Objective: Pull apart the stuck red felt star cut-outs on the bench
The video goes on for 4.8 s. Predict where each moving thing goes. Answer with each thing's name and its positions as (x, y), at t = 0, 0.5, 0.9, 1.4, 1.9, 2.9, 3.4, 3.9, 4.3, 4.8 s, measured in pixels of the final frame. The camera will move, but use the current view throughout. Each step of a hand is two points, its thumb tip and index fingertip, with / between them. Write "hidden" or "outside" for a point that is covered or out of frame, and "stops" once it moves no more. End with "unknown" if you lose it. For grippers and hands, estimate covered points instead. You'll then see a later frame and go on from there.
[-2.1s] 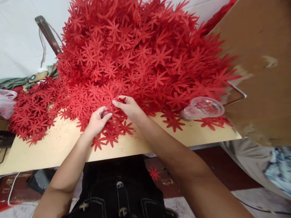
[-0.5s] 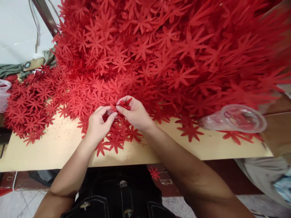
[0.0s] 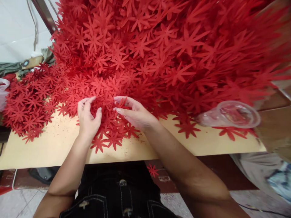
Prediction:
thin stack of red felt stars: (121, 104) (114, 111) (111, 109) (110, 107) (134, 99) (102, 118) (122, 102) (115, 86) (124, 73) hidden
thick stack of red felt stars: hidden hidden hidden hidden (48, 105) (97, 122) (113, 106) hidden hidden hidden
left hand: (100, 109)/(96, 98) (112, 112)/(113, 113) (99, 108)/(99, 110) (109, 113)/(109, 111) (61, 110)/(56, 104) (106, 122)/(107, 108) (99, 97)/(111, 93) (101, 91)/(115, 74) (97, 90)/(119, 79) (89, 89)/(115, 79)
right hand: (115, 111)/(117, 100) (109, 116)/(112, 109) (117, 103)/(122, 104) (110, 111)/(109, 105) (127, 102)/(126, 92) (100, 106)/(93, 118) (122, 85)/(120, 112) (99, 88)/(99, 77) (107, 79)/(107, 64) (103, 94)/(98, 72)

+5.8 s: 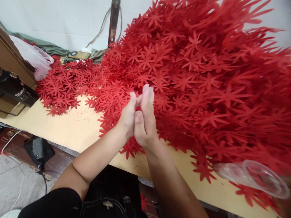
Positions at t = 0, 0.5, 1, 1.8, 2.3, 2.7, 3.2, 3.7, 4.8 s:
thick stack of red felt stars: hidden hidden hidden (134, 114) (140, 117) (139, 117) (138, 114) (141, 107) (142, 105)
left hand: (135, 93)/(155, 89) (127, 94)/(139, 85) (130, 94)/(143, 85) (130, 104)/(135, 106) (134, 111)/(139, 112) (134, 111)/(140, 112) (133, 108)/(139, 109) (144, 111)/(137, 108) (141, 104)/(135, 106)
right hand: (138, 114)/(143, 85) (127, 116)/(131, 91) (130, 111)/(133, 84) (247, 130)/(235, 125) unknown

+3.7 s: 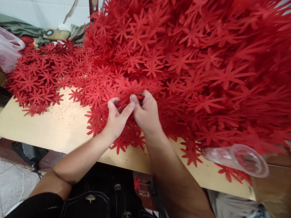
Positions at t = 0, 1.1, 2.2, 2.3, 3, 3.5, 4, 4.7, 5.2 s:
thick stack of red felt stars: (129, 99) (129, 97) (132, 103) (132, 102) (129, 105) (128, 105) (128, 109) (123, 101) (127, 100)
left hand: (132, 104)/(124, 100) (128, 96)/(122, 98) (138, 107)/(135, 98) (136, 106)/(132, 96) (135, 105)/(128, 104) (136, 105)/(129, 102) (134, 103)/(126, 103) stops
right hand: (130, 94)/(133, 102) (137, 93)/(138, 105) (140, 96)/(138, 105) (137, 97)/(136, 104) (135, 103)/(138, 101) (145, 92)/(144, 105) (131, 108)/(131, 103) (126, 104)/(128, 94) (146, 92)/(146, 95)

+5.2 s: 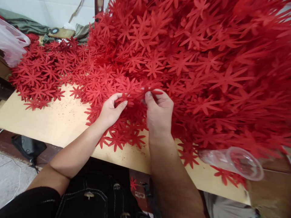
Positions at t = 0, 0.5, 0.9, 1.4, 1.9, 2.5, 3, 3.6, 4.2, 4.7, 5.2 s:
thick stack of red felt stars: (126, 98) (125, 94) (132, 97) (123, 101) (127, 99) (131, 100) (116, 88) (126, 99) (125, 98) (132, 97) (124, 95)
left hand: (132, 99)/(126, 99) (127, 97)/(125, 102) (130, 103)/(127, 88) (121, 92)/(116, 96) (123, 97)/(121, 93) (133, 103)/(128, 99) (118, 92)/(114, 94) (133, 101)/(125, 100) (127, 101)/(122, 96) (135, 100)/(130, 98) (131, 95)/(125, 100)
right hand: (145, 90)/(145, 94) (147, 91)/(147, 102) (139, 95)/(143, 107) (125, 107)/(127, 108) (140, 96)/(140, 111) (131, 102)/(130, 105) (140, 95)/(137, 108) (142, 102)/(139, 102) (154, 94)/(154, 95) (155, 94)/(152, 96) (144, 99)/(140, 99)

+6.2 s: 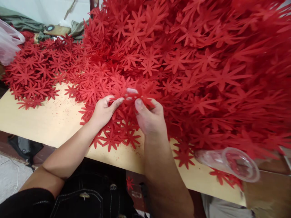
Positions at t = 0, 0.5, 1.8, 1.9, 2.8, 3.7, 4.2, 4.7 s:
thick stack of red felt stars: (121, 98) (122, 98) (119, 94) (119, 93) (123, 99) (130, 105) (129, 104) (120, 98)
left hand: (125, 98)/(116, 106) (128, 99)/(121, 104) (118, 95)/(116, 92) (118, 96)/(116, 90) (127, 101)/(123, 102) (134, 107)/(130, 101) (133, 105)/(130, 101) (116, 93)/(112, 92)
right hand: (136, 100)/(133, 99) (149, 93)/(148, 98) (145, 93)/(144, 96) (145, 92)/(144, 100) (121, 103)/(124, 98) (139, 95)/(135, 99) (136, 95)/(137, 105) (124, 102)/(124, 105)

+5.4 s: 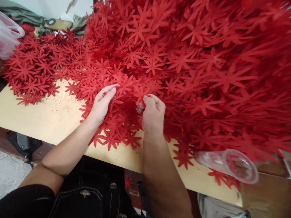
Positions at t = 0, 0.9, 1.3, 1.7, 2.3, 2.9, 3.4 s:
thick stack of red felt stars: (118, 93) (122, 97) (118, 95) (121, 96) (124, 95) (126, 95) (133, 95)
left hand: (117, 89)/(120, 87) (123, 98)/(122, 93) (125, 97)/(123, 94) (129, 94)/(123, 96) (132, 97)/(122, 111) (131, 97)/(129, 102) (136, 98)/(138, 100)
right hand: (143, 95)/(145, 107) (131, 98)/(135, 94) (140, 96)/(148, 83) (122, 102)/(123, 98) (129, 99)/(127, 92) (153, 90)/(152, 90) (135, 96)/(132, 96)

